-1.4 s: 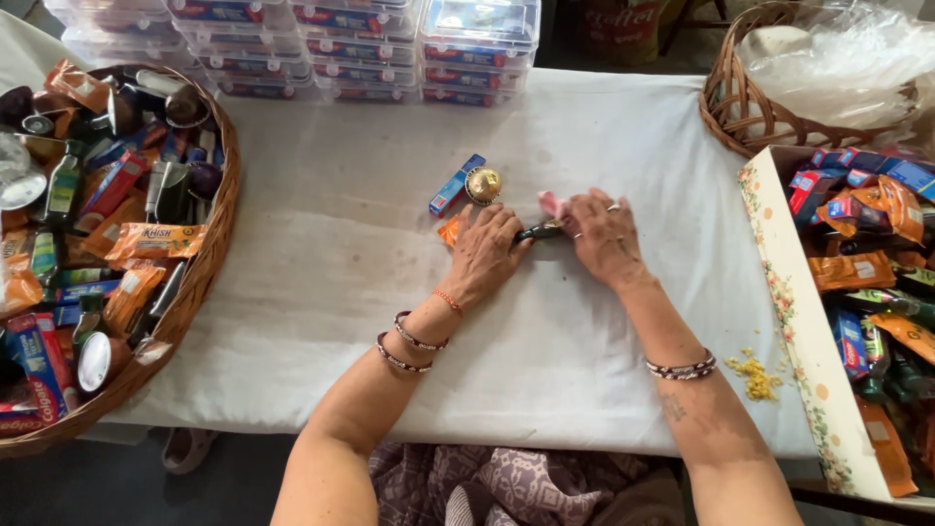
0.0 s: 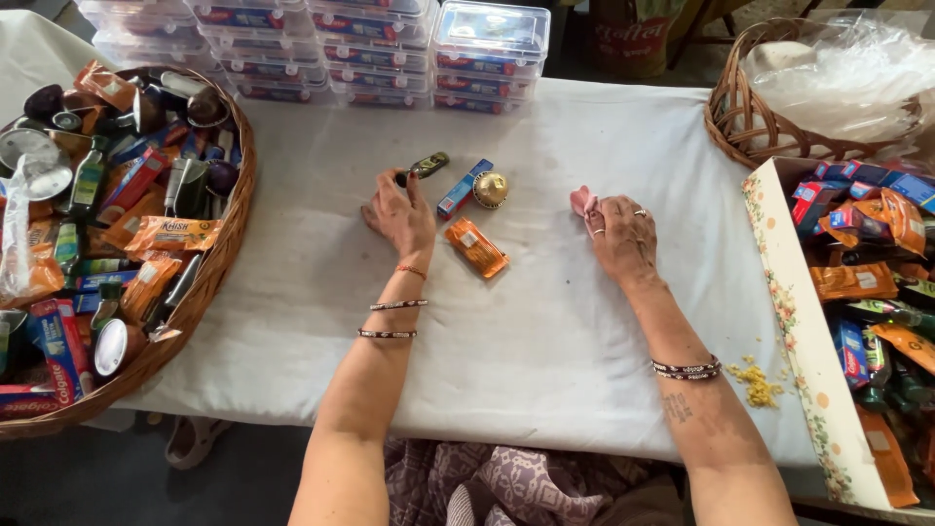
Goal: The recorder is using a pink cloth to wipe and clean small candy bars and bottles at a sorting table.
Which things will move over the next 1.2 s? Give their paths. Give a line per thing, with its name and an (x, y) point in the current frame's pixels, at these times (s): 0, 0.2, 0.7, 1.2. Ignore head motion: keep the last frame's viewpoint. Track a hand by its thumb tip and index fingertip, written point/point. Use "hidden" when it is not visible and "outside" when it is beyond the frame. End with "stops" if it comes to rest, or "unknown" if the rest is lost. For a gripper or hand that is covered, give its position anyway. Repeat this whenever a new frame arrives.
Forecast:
pink cloth: (583, 202) (583, 200) (579, 203) (548, 221)
small round golden container: (491, 188) (491, 188) (504, 187) (522, 218)
left hand: (414, 174)/(402, 172) (432, 183)/(415, 168) (517, 228)/(516, 199) (520, 233)/(523, 199)
right hand: (591, 209)/(598, 209) (591, 210)/(598, 208) (591, 213)/(596, 208) (573, 238)/(562, 217)

